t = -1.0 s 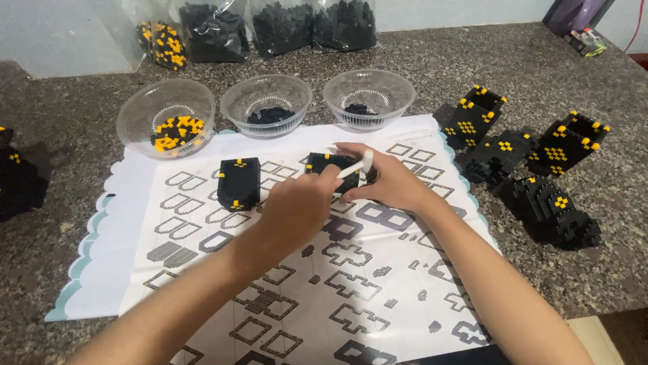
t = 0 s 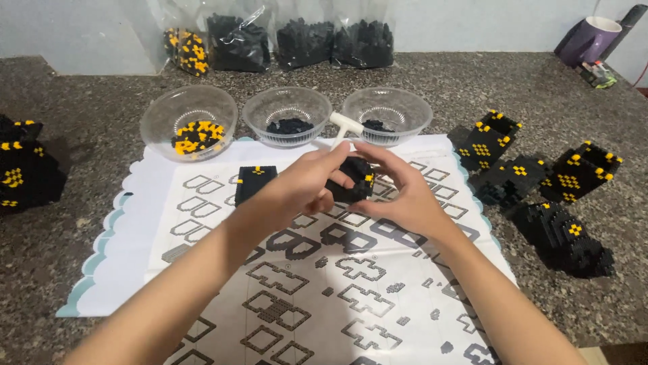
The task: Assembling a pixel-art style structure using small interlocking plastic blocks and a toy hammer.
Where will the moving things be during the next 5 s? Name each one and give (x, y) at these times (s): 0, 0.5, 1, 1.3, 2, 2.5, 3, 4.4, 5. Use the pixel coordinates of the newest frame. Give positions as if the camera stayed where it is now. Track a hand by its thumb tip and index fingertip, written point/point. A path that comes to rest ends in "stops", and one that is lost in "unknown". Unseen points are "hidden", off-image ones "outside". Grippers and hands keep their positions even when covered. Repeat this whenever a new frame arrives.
white toy hammer: (342, 132) (356, 140) (336, 139) (350, 129) (344, 136) (308, 206) (314, 210) (319, 201) (308, 204)
black and yellow block piece: (352, 179) (351, 170) (347, 180) (360, 171) (340, 183) (329, 200) (327, 199) (334, 192) (335, 193)
left hand: (349, 136)/(338, 165) (353, 159)/(347, 187) (327, 158)/(338, 181) (338, 150)/(347, 173) (329, 152)/(338, 168) (290, 213)/(288, 229) (295, 227)/(293, 233) (303, 215)/(300, 219) (289, 225)/(292, 221)
right hand: (349, 214)/(355, 144) (357, 200)/(360, 144) (337, 214)/(370, 138) (341, 204)/(395, 134) (340, 200)/(347, 168) (336, 232)/(335, 201) (333, 232)/(330, 208) (341, 222)/(344, 202) (340, 221)/(341, 199)

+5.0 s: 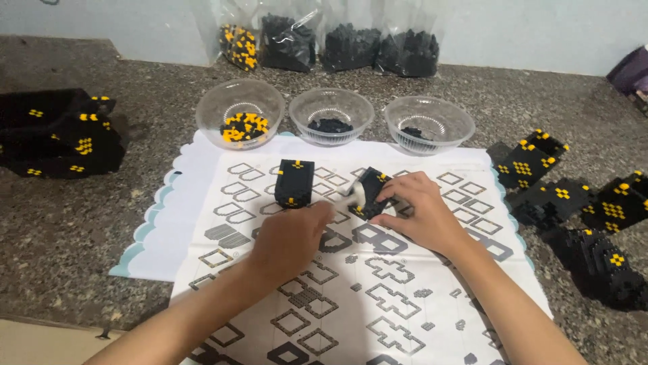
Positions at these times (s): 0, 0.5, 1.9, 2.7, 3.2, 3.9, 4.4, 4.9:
white toy hammer: (346, 201) (227, 180) (217, 190) (217, 190) (217, 190) (217, 190) hidden hidden
black and yellow block piece: (373, 194) (374, 185) (389, 210) (409, 195) (406, 201) (391, 193) (404, 185) (417, 207)
black and yellow block piece: (295, 184) (295, 184) (248, 128) (357, 213) (356, 206) (362, 208) (369, 210) (374, 213)
clear plastic bowl of black blocks: (331, 117) (331, 117) (331, 117) (331, 117) (331, 117) (331, 117) (336, 103) (336, 125)
left hand: (326, 218)/(328, 215) (213, 202)/(220, 179) (243, 158)/(255, 100) (356, 243)/(352, 178) (356, 230)/(344, 177) (353, 233)/(348, 178) (306, 129)/(320, 124) (316, 161)/(320, 144)
right hand: (374, 221)/(377, 200) (373, 218)/(370, 192) (368, 235)/(376, 198) (387, 216)/(398, 174) (387, 232)/(384, 185) (369, 226)/(362, 211) (373, 213)/(375, 201) (426, 158)/(419, 150)

